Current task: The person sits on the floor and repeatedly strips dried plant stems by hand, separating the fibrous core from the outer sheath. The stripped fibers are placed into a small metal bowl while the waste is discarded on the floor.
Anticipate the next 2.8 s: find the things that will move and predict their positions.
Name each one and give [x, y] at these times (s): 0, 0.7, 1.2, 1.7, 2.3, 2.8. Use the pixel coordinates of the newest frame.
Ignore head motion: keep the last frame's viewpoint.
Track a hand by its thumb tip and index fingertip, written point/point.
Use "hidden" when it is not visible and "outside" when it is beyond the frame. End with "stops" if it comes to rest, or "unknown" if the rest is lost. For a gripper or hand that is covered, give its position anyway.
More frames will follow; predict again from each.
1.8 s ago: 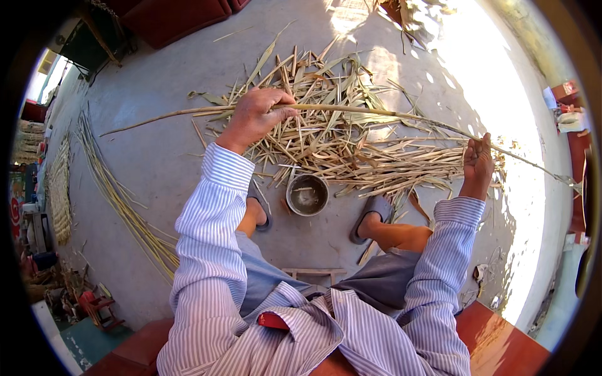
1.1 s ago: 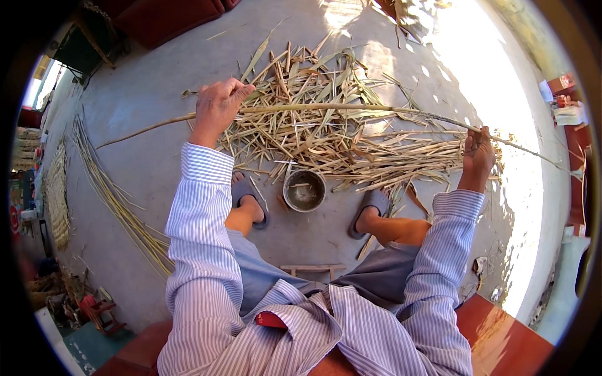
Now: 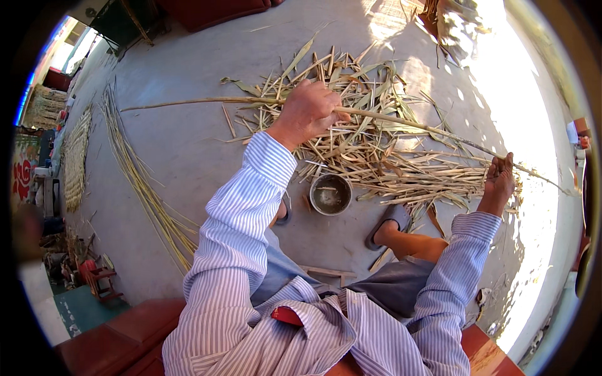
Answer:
long dried reed stalk: [353, 111] [345, 129] [403, 129] [413, 122] [414, 123] [408, 129]
left hand: [342, 116]/[332, 108] [274, 121]/[272, 118] [257, 84]/[255, 90] [370, 122]/[361, 115] [371, 122]/[366, 116] [384, 106]/[378, 109]
right hand: [511, 153]/[505, 155] [518, 174]/[514, 173] [513, 158]/[507, 156] [480, 129]/[472, 126] [480, 130]/[471, 129] [459, 131]/[452, 126]

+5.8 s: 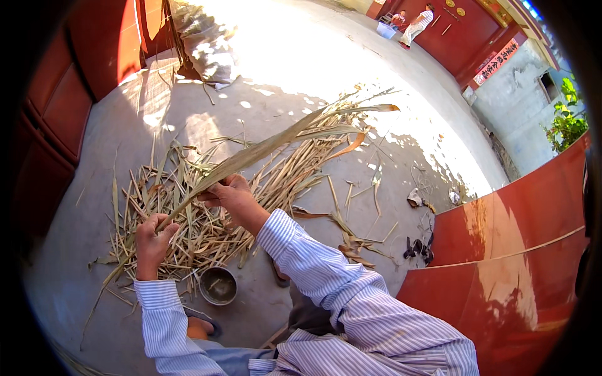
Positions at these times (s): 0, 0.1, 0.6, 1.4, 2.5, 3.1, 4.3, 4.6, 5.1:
long dried reed stalk: [193, 195] [194, 193] [186, 219] [188, 197] [181, 212] [175, 221] [176, 212] [168, 215] [158, 215]
left hand: [172, 224]/[166, 219] [164, 230]/[160, 227] [122, 217]/[118, 220] [139, 253]/[132, 255] [170, 212]/[171, 213] [151, 220]/[151, 220] [173, 224]/[166, 224] [157, 227]/[152, 228] [146, 228]/[141, 229]
right hand: [207, 180]/[201, 184] [213, 171]/[207, 176] [224, 169]/[222, 173] [243, 142]/[239, 148] [192, 186]/[192, 194] [212, 165]/[212, 172] [205, 175]/[203, 177] [204, 184]/[204, 189] [197, 192]/[200, 193]

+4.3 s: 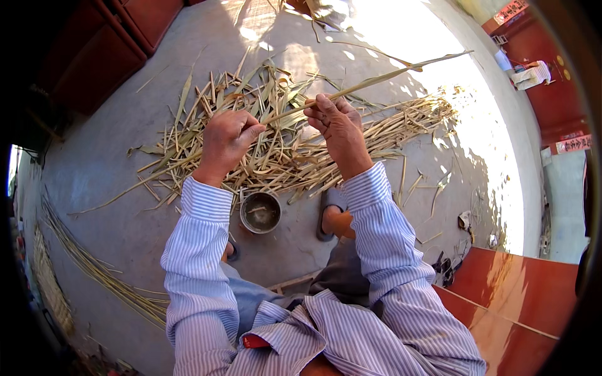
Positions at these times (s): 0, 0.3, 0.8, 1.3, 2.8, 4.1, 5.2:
long dried reed stalk: [273, 119] [263, 118] [249, 114] [241, 123] [247, 118] [206, 146] [236, 130]
left hand: [263, 129]/[255, 127] [243, 126]/[236, 125] [230, 122]/[222, 122] [242, 131]/[235, 124] [215, 135]/[208, 135] [270, 123]/[264, 121] [231, 126]/[229, 126]
right hand: [323, 96]/[317, 98] [317, 104]/[313, 110] [300, 110]/[299, 113] [308, 94]/[300, 98] [345, 85]/[340, 92] [311, 99]/[304, 98] [325, 93]/[321, 96]

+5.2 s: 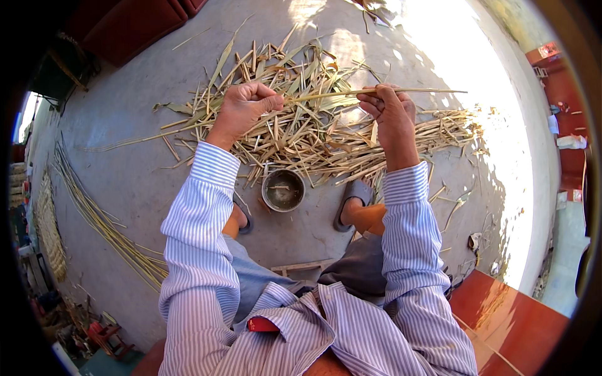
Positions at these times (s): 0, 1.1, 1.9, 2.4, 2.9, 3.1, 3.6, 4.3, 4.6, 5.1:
long dried reed stalk: [282, 102] [252, 121] [259, 117] [247, 119] [240, 114] [243, 115] [264, 114] [245, 113] [250, 121] [249, 122]
left hand: [278, 96]/[274, 96] [320, 106]/[316, 106] [280, 74]/[279, 75] [237, 51]/[241, 58] [296, 111]/[295, 107] [290, 101]/[288, 99] [279, 105]/[265, 94] [264, 97]/[252, 92] [276, 117]/[266, 113] [316, 108]/[310, 102]
right hand: [381, 84]/[375, 86] [372, 86]/[365, 85] [361, 105]/[353, 102] [361, 107]/[352, 105] [374, 97]/[369, 90] [372, 100]/[366, 94] [394, 89]/[385, 88] [388, 86]/[381, 90] [389, 87]/[381, 90] [377, 85]/[367, 88]

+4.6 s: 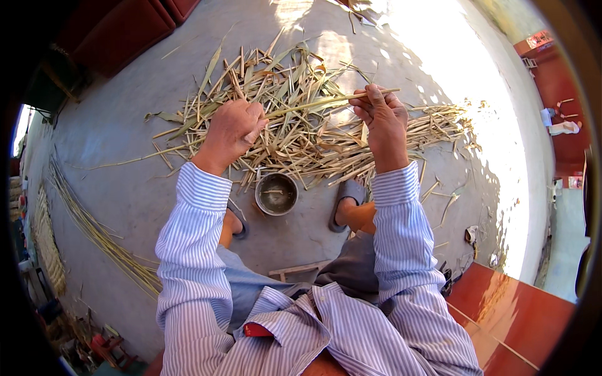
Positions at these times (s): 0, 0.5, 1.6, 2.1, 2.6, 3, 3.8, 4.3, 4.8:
long dried reed stalk: [240, 126] [238, 128] [237, 114] [233, 139] [213, 153] [219, 153] [196, 146] [192, 144] [186, 141]
left hand: [265, 121]/[255, 117] [304, 110]/[297, 104] [277, 107]/[270, 107] [245, 140]/[237, 138] [243, 154]/[231, 151] [247, 157]/[236, 153] [238, 135]/[232, 132] [238, 131]/[237, 128] [223, 130]/[218, 129]
right hand: [375, 86]/[368, 89] [363, 84]/[354, 88] [366, 82]/[353, 74] [284, 191]/[286, 184] [279, 190]/[280, 190] [282, 195]/[281, 194] [285, 124]/[283, 107] [300, 99]/[298, 106] [291, 99]/[286, 91]

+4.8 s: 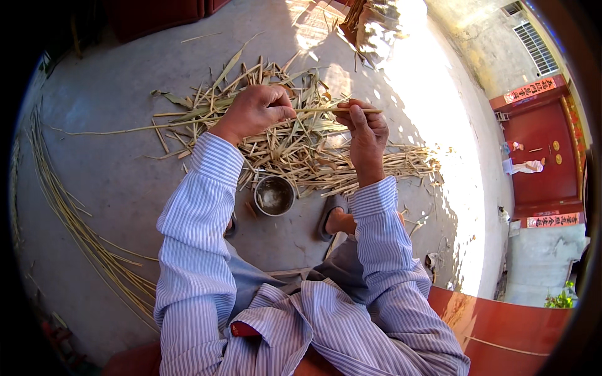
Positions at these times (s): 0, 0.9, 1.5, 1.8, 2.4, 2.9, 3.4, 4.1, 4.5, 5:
long dried reed stalk: [221, 118] [235, 122] [256, 117] [257, 124] [199, 148] [107, 223] stops
short pale stem piece: [261, 200] [261, 200] [261, 200] [261, 200] [261, 200] [261, 200] [261, 200] [258, 194] [254, 192] [324, 145]
left hand: [291, 113]/[285, 111] [319, 112]/[313, 109] [329, 108]/[314, 109] [330, 116]/[316, 117] [310, 195]/[306, 188] [146, 248]/[146, 245] [104, 301]/[100, 292] [258, 182]/[261, 168] [259, 183]/[265, 168] [272, 188]/[278, 169]
right hand: [358, 107]/[352, 101] [367, 103]/[361, 109] [382, 110]/[376, 106] [387, 113]/[382, 106] [380, 114]/[375, 113] [336, 118]/[331, 120] [306, 134]/[307, 137] [253, 200]/[258, 200] [254, 195]/[254, 198] [326, 146]/[326, 146]

